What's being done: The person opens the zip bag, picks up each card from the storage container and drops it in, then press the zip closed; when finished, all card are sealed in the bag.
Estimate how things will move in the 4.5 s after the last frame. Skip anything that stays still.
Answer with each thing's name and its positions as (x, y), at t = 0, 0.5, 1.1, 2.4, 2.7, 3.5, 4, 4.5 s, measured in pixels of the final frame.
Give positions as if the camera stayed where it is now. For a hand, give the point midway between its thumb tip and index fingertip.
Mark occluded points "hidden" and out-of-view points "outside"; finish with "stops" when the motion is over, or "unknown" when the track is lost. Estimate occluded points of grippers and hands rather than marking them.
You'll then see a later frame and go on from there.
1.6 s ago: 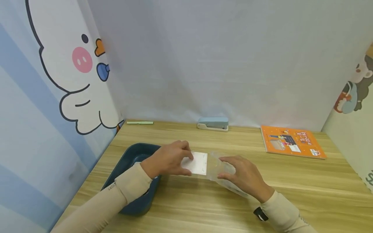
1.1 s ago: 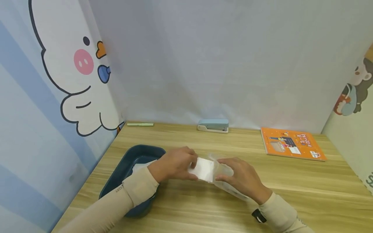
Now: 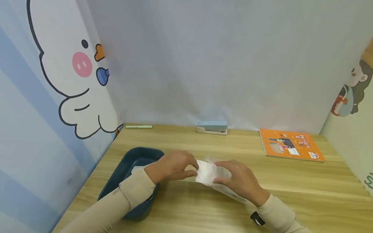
left hand: (195, 169) (199, 170) (183, 166) (149, 169) stops

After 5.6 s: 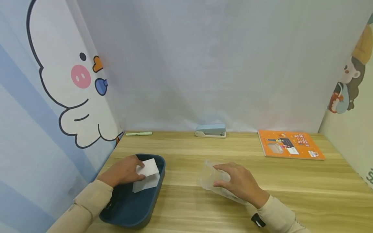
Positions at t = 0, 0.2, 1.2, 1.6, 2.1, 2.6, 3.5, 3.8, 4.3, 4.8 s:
white paper card: (147, 168) (150, 163) (182, 166) (188, 172) (195, 174) (200, 176) (209, 178) hidden hidden hidden
left hand: (145, 169) (148, 164) (177, 169) (182, 173) (188, 175) (191, 169) (197, 177) (195, 177) (182, 174) (164, 171)

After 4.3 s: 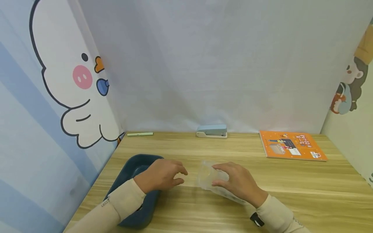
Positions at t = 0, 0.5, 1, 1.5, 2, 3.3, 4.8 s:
white paper card: (147, 180) (147, 180) (147, 180) (151, 179) (152, 176) (153, 174) (168, 164)
left hand: (183, 175) (165, 171) (156, 173) (153, 176) (147, 182) (149, 177) (166, 166)

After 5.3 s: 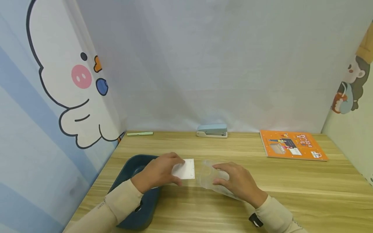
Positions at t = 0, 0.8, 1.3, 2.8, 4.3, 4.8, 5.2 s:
white paper card: (184, 169) (193, 174) (200, 176) hidden hidden hidden hidden
left hand: (182, 170) (189, 174) (193, 175) (194, 179) (151, 173) (149, 177) (148, 181)

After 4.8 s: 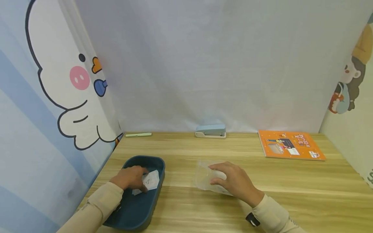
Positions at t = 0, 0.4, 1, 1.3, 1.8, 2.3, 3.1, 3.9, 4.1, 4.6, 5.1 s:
white paper card: (149, 181) (149, 180) (149, 180) (149, 181) (150, 180) (150, 181) (149, 181) (148, 173) (148, 170) (150, 166) (163, 170)
left hand: (148, 178) (147, 182) (147, 180) (146, 181) (146, 177) (146, 177) (146, 183) (146, 172) (146, 172) (149, 168) (160, 172)

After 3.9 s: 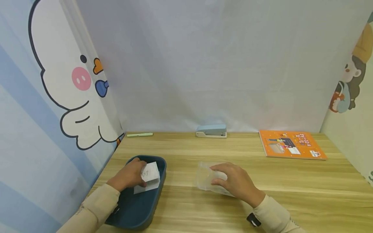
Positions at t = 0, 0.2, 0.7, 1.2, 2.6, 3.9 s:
white paper card: (149, 172) (150, 169) (151, 165) (164, 169) (188, 176) (198, 176)
left hand: (147, 172) (147, 171) (150, 168) (161, 171) (183, 178) (186, 179)

